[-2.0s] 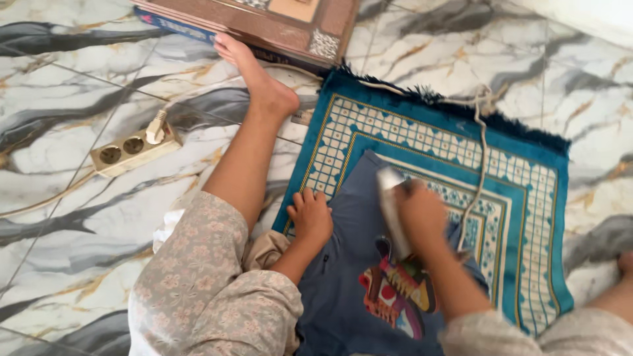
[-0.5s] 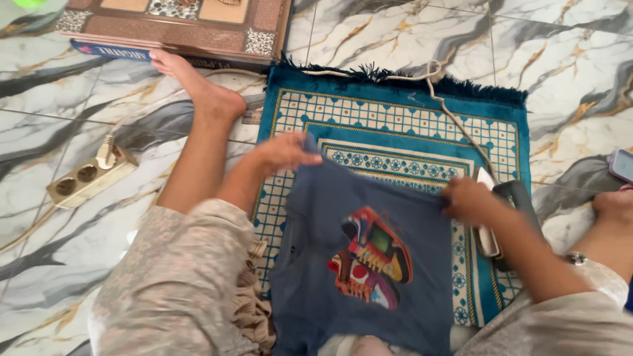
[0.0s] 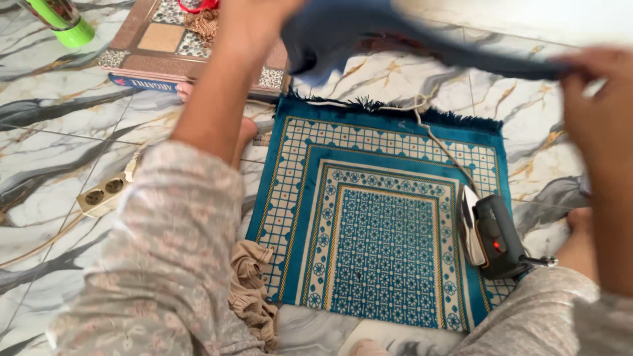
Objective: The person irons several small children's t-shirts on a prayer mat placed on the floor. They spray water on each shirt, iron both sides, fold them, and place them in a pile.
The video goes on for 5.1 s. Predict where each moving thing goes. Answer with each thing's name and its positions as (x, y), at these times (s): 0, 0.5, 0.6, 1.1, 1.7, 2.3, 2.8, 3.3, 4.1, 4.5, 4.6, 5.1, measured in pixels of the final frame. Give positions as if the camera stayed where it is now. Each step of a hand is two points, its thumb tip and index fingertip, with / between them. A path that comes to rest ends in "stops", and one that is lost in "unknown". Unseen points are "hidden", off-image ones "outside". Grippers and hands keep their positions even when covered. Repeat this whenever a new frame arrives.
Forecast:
blue t-shirt with sneaker print: (386, 35) (383, 195) (381, 202) (368, 208) (358, 194) (368, 208) (368, 208) (368, 208) (368, 208) (368, 208) (368, 208) (369, 218)
black electric iron: (493, 235) (493, 235) (493, 235) (478, 221) (402, 168) (356, 206) (351, 229) (365, 276) (443, 191) (451, 250) (469, 234) (475, 231)
left hand: (298, 34)/(291, 14) (296, 240)/(299, 233) (293, 259)/(297, 253) (311, 157)/(304, 154) (306, 146)/(300, 146) (305, 156)/(298, 159) (289, 221)/(285, 223) (309, 219)/(305, 206) (338, 236)/(326, 205) (339, 268)/(329, 232) (329, 286)/(326, 257) (296, 280)/(305, 272)
right hand: (572, 81)/(561, 73) (466, 271)/(459, 261) (462, 282)/(454, 273) (475, 192)/(502, 201) (381, 152)/(394, 155) (331, 190)/(350, 186) (326, 227)/(347, 219) (339, 271)/(357, 261) (434, 173)/(457, 184) (439, 233)/(464, 242) (458, 208)/(485, 218) (437, 294)/(429, 276)

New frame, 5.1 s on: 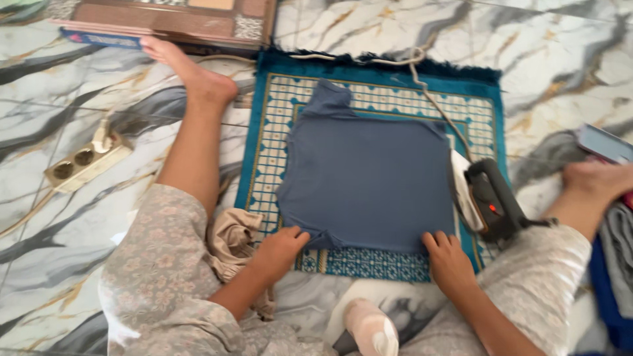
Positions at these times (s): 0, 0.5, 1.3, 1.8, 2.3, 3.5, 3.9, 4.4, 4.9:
blue t-shirt with sneaker print: (368, 183) (360, 196) (360, 183) (352, 189) (352, 189) (352, 189) (352, 189) (361, 179) (356, 192)
black electric iron: (487, 198) (487, 198) (487, 198) (487, 198) (433, 190) (395, 220) (409, 181) (463, 143) (472, 151)
left hand: (294, 248)/(303, 240) (269, 263)/(278, 259) (286, 204)/(280, 184) (286, 210)/(273, 185) (278, 244)/(273, 221) (286, 266)/(271, 223) (298, 155)/(288, 140) (320, 115)/(310, 108) (276, 179)/(280, 164)
right hand: (437, 258)/(429, 241) (431, 272)/(425, 267) (430, 228)/(445, 207) (408, 239)/(421, 213) (426, 169)/(448, 181) (383, 216)/(406, 215) (390, 181)/(410, 180) (443, 132)/(467, 122) (424, 212)/(428, 196)

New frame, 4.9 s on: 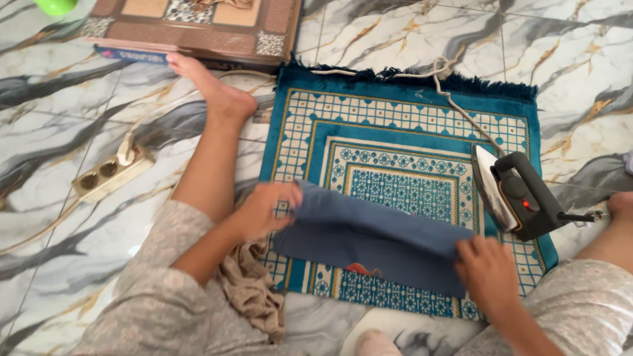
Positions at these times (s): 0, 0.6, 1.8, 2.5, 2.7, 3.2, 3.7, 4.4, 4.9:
blue t-shirt with sneaker print: (376, 237) (360, 243) (376, 253) (377, 275) (369, 284) (339, 267) stops
black electric iron: (514, 195) (514, 195) (505, 200) (333, 241) (347, 253) (435, 271) (395, 279) (321, 284) (369, 262)
left hand: (289, 220)/(293, 205) (276, 189)/(279, 170) (304, 256)/(296, 216) (299, 270)/(289, 270) (300, 272)/(287, 269) (308, 197)/(305, 186) (313, 185)/(302, 172) (277, 191)/(276, 180) (325, 235)/(311, 202)
right hand: (454, 263)/(459, 246) (394, 253)/(410, 222) (505, 181)/(541, 181) (314, 232)/(344, 224) (330, 239)/(357, 232) (416, 253)/(453, 259) (389, 272)/(417, 259) (319, 286)/(346, 269) (363, 236)/(393, 244)

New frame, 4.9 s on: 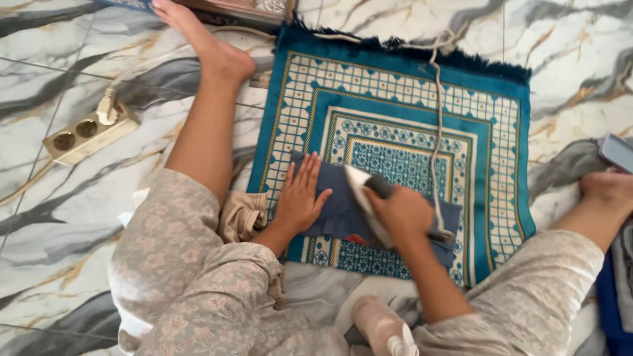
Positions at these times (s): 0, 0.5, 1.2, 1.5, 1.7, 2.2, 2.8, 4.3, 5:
blue t-shirt with sneaker print: (351, 210) (351, 210) (369, 213) (363, 213) (338, 206) (324, 189) (324, 189) (341, 185) (341, 180)
black electric iron: (381, 206) (485, 214) (502, 230) (502, 230) (502, 230) (484, 214) (330, 211) (468, 214) (445, 204)
left hand: (330, 189)/(317, 157) (333, 189)/(320, 156) (303, 150)/(296, 143) (306, 140)/(324, 151) (315, 168)/(331, 176) (322, 193)/(315, 164) (288, 194)/(281, 194) (337, 176)/(337, 167) (352, 253)/(350, 219)
right hand: (366, 190)/(393, 200) (473, 190)/(502, 205) (437, 237)/(446, 252) (409, 209)/(422, 207) (365, 224)/(384, 201) (473, 185)/(495, 195) (310, 212)/(332, 204) (358, 184)/(355, 178) (434, 167)/(461, 166)

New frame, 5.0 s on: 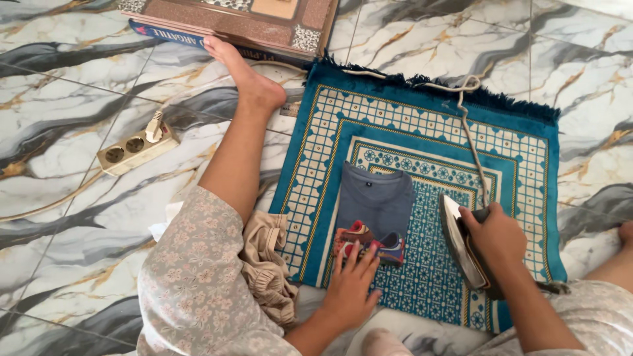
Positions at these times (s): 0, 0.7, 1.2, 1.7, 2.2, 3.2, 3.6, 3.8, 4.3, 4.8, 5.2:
blue t-shirt with sneaker print: (374, 213) (374, 213) (374, 213) (366, 208) (405, 236) outside outside outside stops
black electric iron: (473, 245) (383, 204) (388, 195) (452, 191) (495, 227) stops
left hand: (376, 291)/(375, 255) (384, 304)/(374, 255) (388, 308)/(374, 254) (351, 235)/(330, 211) (410, 240)/(398, 214) outside outside outside outside outside outside
right hand: (462, 207)/(490, 208) (350, 191)/(367, 186) (359, 175)/(377, 171) (429, 163)/(453, 160) (430, 258)/(415, 264) outside outside outside outside outside outside

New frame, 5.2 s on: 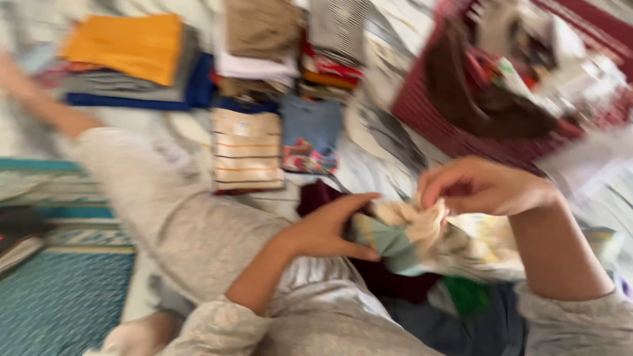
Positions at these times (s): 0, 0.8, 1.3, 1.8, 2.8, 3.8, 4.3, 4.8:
black electric iron: (20, 240) (20, 240) outside outside stops
beige and green basketball t-shirt: (455, 242) outside (31, 338) outside hidden outside outside outside
left hand: (367, 247)/(371, 201) outside outside outside unknown
right hand: (443, 216)/(432, 214) outside outside (2, 297)/outside outside outside (84, 245)/(82, 245) (41, 293)/(26, 285)

